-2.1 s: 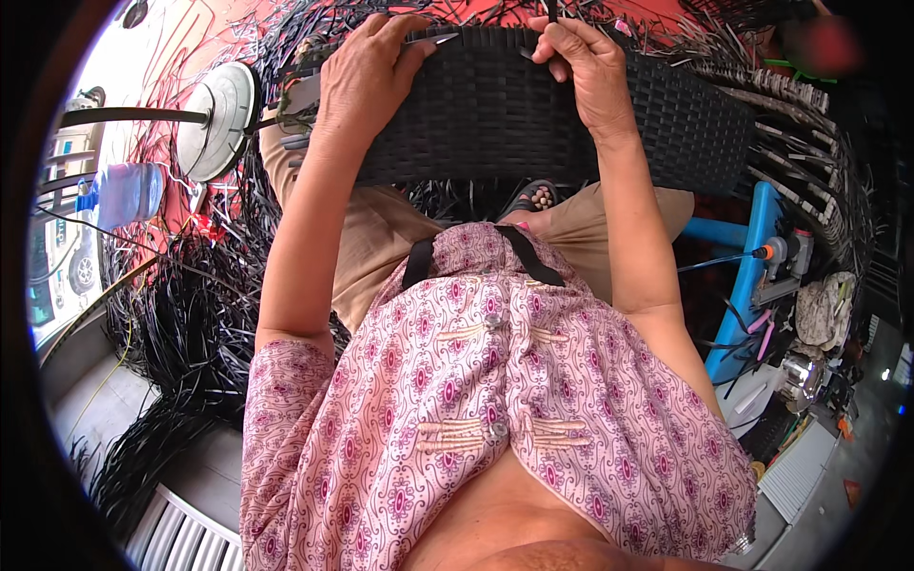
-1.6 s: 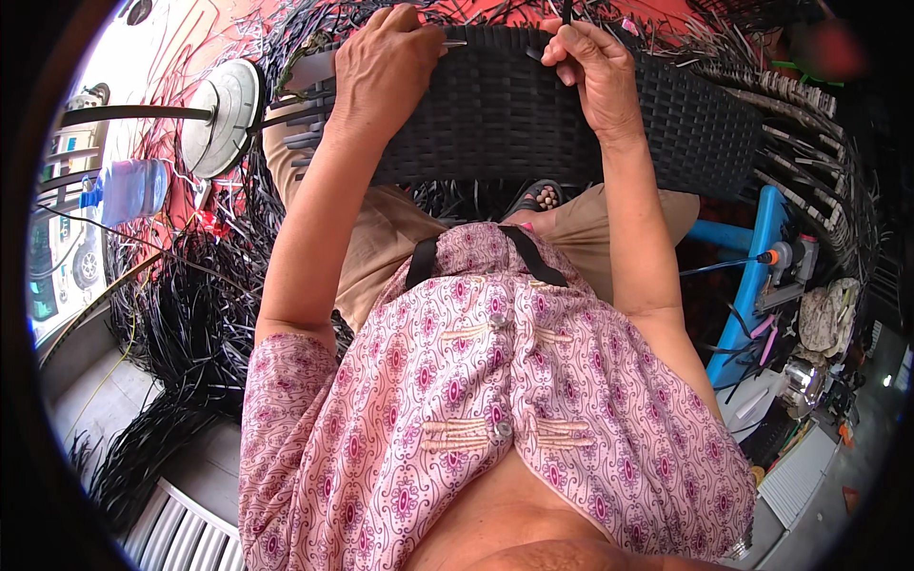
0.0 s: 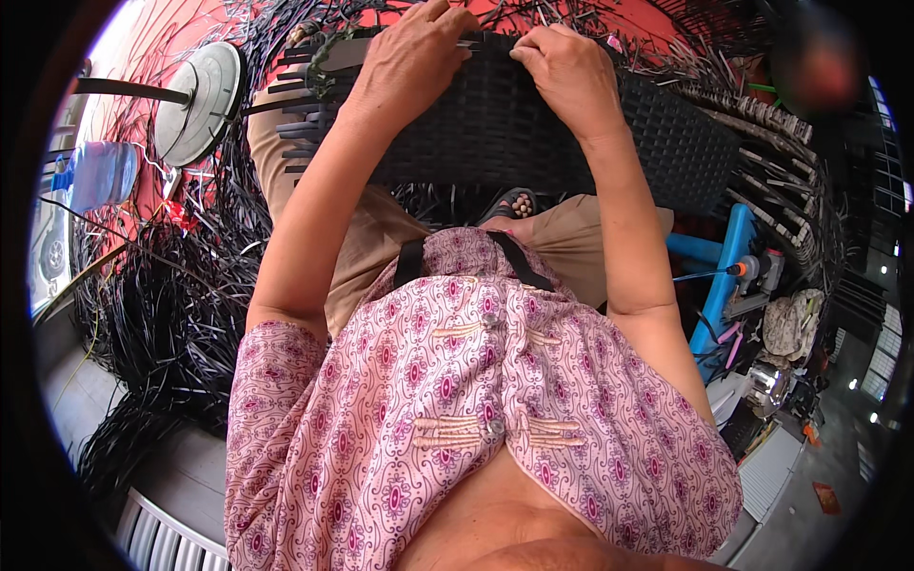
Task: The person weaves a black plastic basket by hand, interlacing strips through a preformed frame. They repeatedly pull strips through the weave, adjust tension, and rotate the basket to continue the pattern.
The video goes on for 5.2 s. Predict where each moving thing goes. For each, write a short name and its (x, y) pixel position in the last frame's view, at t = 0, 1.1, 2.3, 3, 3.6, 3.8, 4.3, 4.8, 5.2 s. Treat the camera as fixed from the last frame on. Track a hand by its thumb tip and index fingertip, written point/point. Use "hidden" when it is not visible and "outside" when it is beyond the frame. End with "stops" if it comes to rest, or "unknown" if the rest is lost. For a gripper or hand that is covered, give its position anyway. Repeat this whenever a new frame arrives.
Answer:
black woven plastic basket panel: (511, 117) (537, 124) (572, 131) (506, 120) (507, 116) stops
pointed metal weaving blade with green tassel: (393, 49) (402, 47) (170, 164) (316, 85) (335, 61) (336, 59) (337, 56) (358, 50) (357, 50)
black plastic weaving strip: (504, 47) (615, 70) (290, 86) (517, 96) (506, 93) (506, 94) (508, 90) (506, 90) (470, 43)
left hand: (466, 48)/(471, 22) (468, 36)/(444, 28) (224, 101)/(200, 125) (374, 60)/(366, 50) (398, 49)/(411, 31) (398, 49)/(414, 30) (400, 50)/(415, 32) (421, 49)/(425, 32) (420, 47)/(424, 18)
right hand: (514, 51)/(528, 47) (609, 77)/(604, 68) (385, 72)/(393, 30) (538, 110)/(520, 100) (525, 110)/(510, 103) (526, 109)/(510, 104) (529, 109)/(512, 103) (526, 100)/(511, 98) (482, 48)/(499, 63)

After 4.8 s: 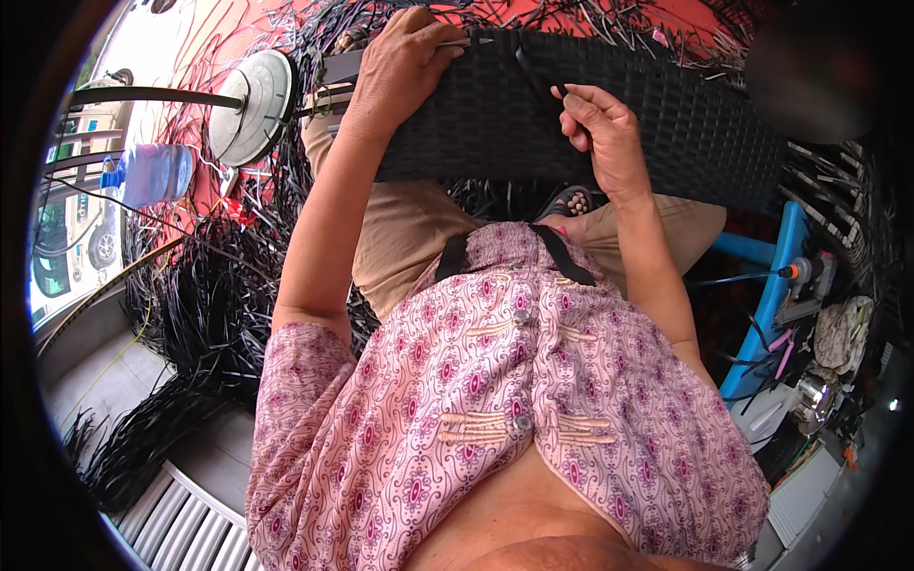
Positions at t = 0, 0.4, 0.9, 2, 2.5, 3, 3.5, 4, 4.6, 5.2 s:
black woven plastic basket panel: (551, 114) (553, 109) (539, 104) (541, 111) (531, 106) (524, 104) (541, 109) (544, 106) (532, 105) (526, 101)
pointed metal weaving blade with green tassel: (400, 54) (400, 54) (398, 54) (414, 56) (236, 105) (316, 82) (340, 81) (337, 67) (355, 54) (323, 62)
black plastic weaving strip: (547, 86) (507, 42) (504, 37) (496, 31) (292, 76) (491, 32) (529, 10) (527, 12) (469, 37) (434, 32)
left hand: (461, 50)/(463, 34) (460, 48)/(460, 20) (464, 46)/(447, 24) (453, 36)/(435, 27) (268, 81)/(258, 76) (328, 28)/(353, 23) (380, 60)/(386, 42) (384, 54)/(391, 37) (409, 44)/(410, 18) (376, 55)/(373, 28)
right hand: (567, 95)/(553, 94) (518, 46)/(537, 60) (515, 35)/(534, 44) (499, 33)/outside (465, 48)/(445, 24) outside (537, 26)/(521, 30) (537, 26)/(521, 31) (479, 36)/(495, 51) (435, 38)/(461, 37)

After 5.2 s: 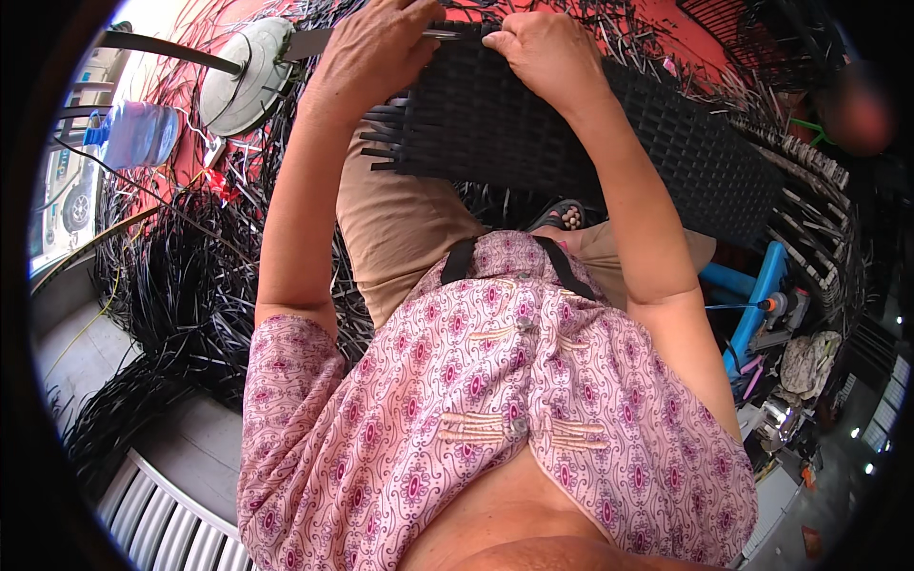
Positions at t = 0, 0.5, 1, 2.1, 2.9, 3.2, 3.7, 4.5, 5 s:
black woven plastic basket panel: (568, 121) (569, 127) (565, 120) (564, 123) (558, 123) (559, 123) (547, 119) (539, 116) (572, 116)
pointed metal weaving blade with green tassel: (368, 37) (411, 39) (286, 59) (335, 47) (325, 36) (334, 36) (349, 36) (309, 47) hidden
black plastic weaving strip: (486, 31) (480, 31) (343, 31) (499, 21) (490, 38) (483, 36) (471, 32) (423, 24) (405, 25)
left hand: (428, 43)/(430, 13) (461, 33)/(446, 22) (317, 34)/(306, 29) (393, 23)/(385, 22) (394, 32)/(390, 22) (403, 31)/(396, 25) (408, 30)/(406, 12) (382, 22)/(377, 15) (394, 28)/(393, 30)
right hand: (487, 38)/(511, 43) (480, 42)/(507, 39) (517, 46)/(505, 31) (514, 32)/(502, 35) (504, 39)/(494, 46) unknown

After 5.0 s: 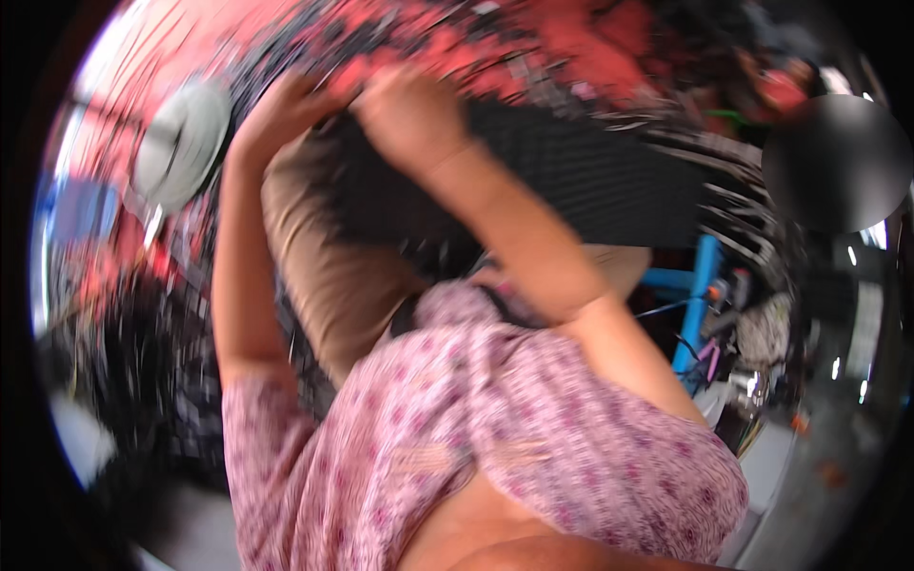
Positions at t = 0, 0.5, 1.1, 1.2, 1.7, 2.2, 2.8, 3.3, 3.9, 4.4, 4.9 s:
black woven plastic basket panel: (507, 174) (548, 187) (530, 189) (510, 181) (493, 175) (494, 173) (482, 171) (470, 166) (473, 167) (481, 172) (532, 187)
pointed metal weaving blade with green tassel: hidden hidden hidden hidden (229, 126) (242, 122) (240, 119) (252, 115) hidden hidden hidden
black plastic weaving strip: (350, 100) (332, 86) (309, 103) (306, 105) (299, 101) (313, 98) (316, 99) (320, 100) (330, 102) (323, 110) (320, 107)
left hand: (340, 103)/(338, 104) (330, 98)/(318, 108) (265, 127)/(271, 125) (271, 119)/(274, 122) (268, 105)/(269, 118) (278, 101)/(281, 111) (273, 100)/(276, 113) (282, 102)/(284, 114) (288, 98)/(287, 109) (276, 108)/(263, 113) (321, 91)/(327, 93)
right hand: (378, 101)/(389, 99) (337, 96)/(348, 99) (335, 136)/(331, 105) (346, 137)/(344, 92) (350, 86)/(337, 76) (353, 112)/(336, 97) (378, 115)/(344, 101) (375, 111)/(345, 98) (378, 111)/(360, 89) (376, 119)/(361, 79) (343, 137)/(341, 86)

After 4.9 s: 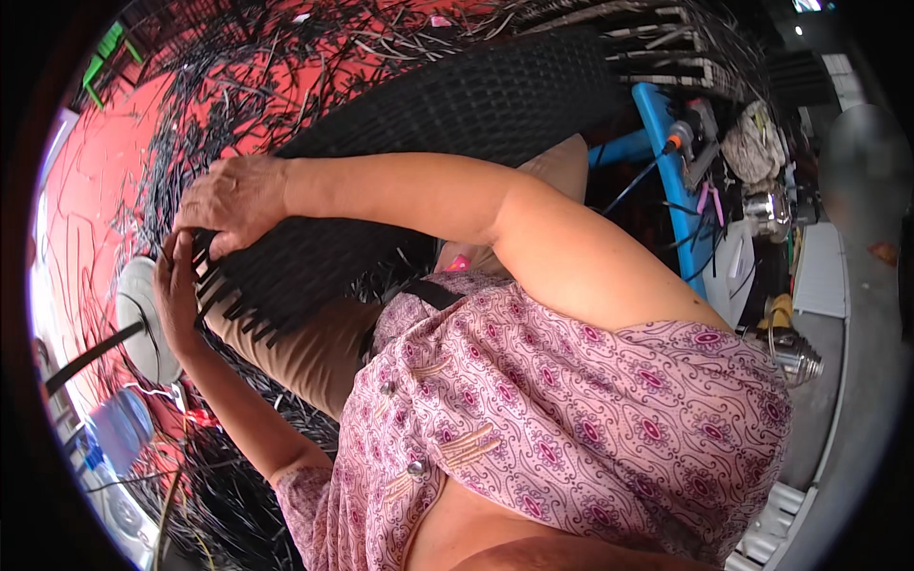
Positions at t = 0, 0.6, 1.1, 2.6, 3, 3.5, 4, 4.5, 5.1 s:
black woven plastic basket panel: (414, 164) (403, 174) (412, 189) (497, 79) (389, 76) (359, 159) (403, 195) (438, 185) (427, 189)
pointed metal weaving blade with green tassel: hidden hidden hidden hidden (146, 283) (188, 312) (236, 305) (252, 320) (310, 262)
black plastic weaving strip: (193, 240) hidden hidden (265, 228) (174, 159) hidden hidden hidden hidden
left hand: (182, 231)/(191, 222) (201, 238)/(208, 223) (251, 199)/(258, 210) (245, 241)/(246, 238) (137, 238)/(151, 235) (185, 262)/(178, 244) (235, 260)/(227, 232) (243, 277)/(237, 246) (327, 210)/(328, 175)
right hand: (220, 257)/(188, 220) (216, 264)/(221, 210) (229, 183)/(243, 178) outside (185, 89)/(189, 78) (234, 154)/(228, 131) (293, 211)/(290, 202) (317, 233)/(316, 226) (403, 143)/(412, 134)

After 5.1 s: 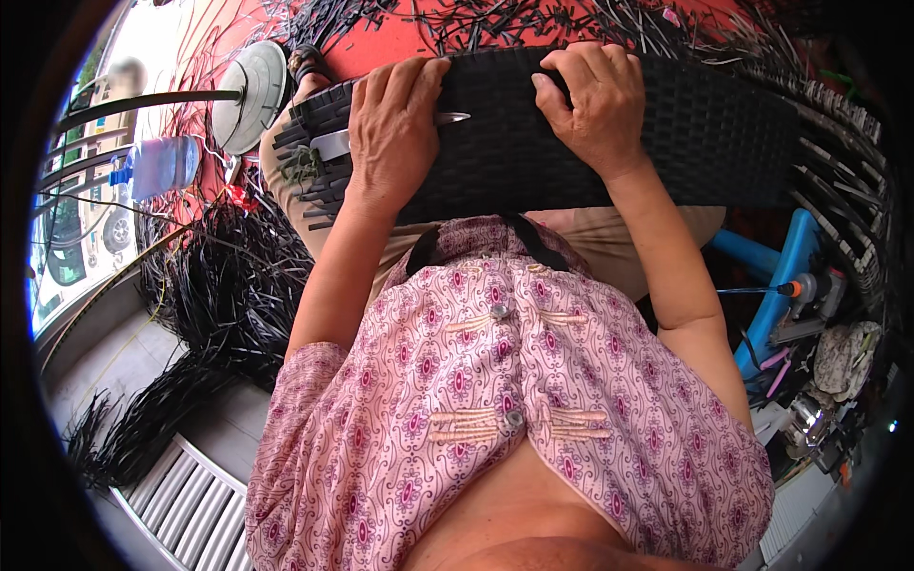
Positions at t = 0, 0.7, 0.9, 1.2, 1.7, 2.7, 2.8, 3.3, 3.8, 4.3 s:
black woven plastic basket panel: (536, 131) (539, 144) (550, 137) (562, 134) (531, 79) (473, 94) (475, 97) (481, 103) (509, 101) (506, 111)
pointed metal weaving blade with green tassel: (383, 131) (399, 151) (399, 140) (364, 97) (354, 9) (412, 69) (414, 74) (406, 93) (510, 104) (510, 115)
left hand: (429, 94)/(445, 62) (434, 124)/(451, 92) (435, 112)/(453, 80) (416, 58)/(413, 42) outside (466, 42)/(480, 22) (466, 46)/(485, 24) (455, 68)/(497, 41) (564, 86)/(603, 60) (559, 100)/(610, 78)
right hand: (540, 75)/(552, 72) (545, 98)/(554, 94) (652, 36)/(660, 31) (657, 45)/(676, 65) (632, 8)/(660, 29) (519, 53)/(529, 45) (520, 54)/(530, 52) (524, 74)/(525, 60) (644, 105)/(658, 101) (642, 111)/(653, 108)

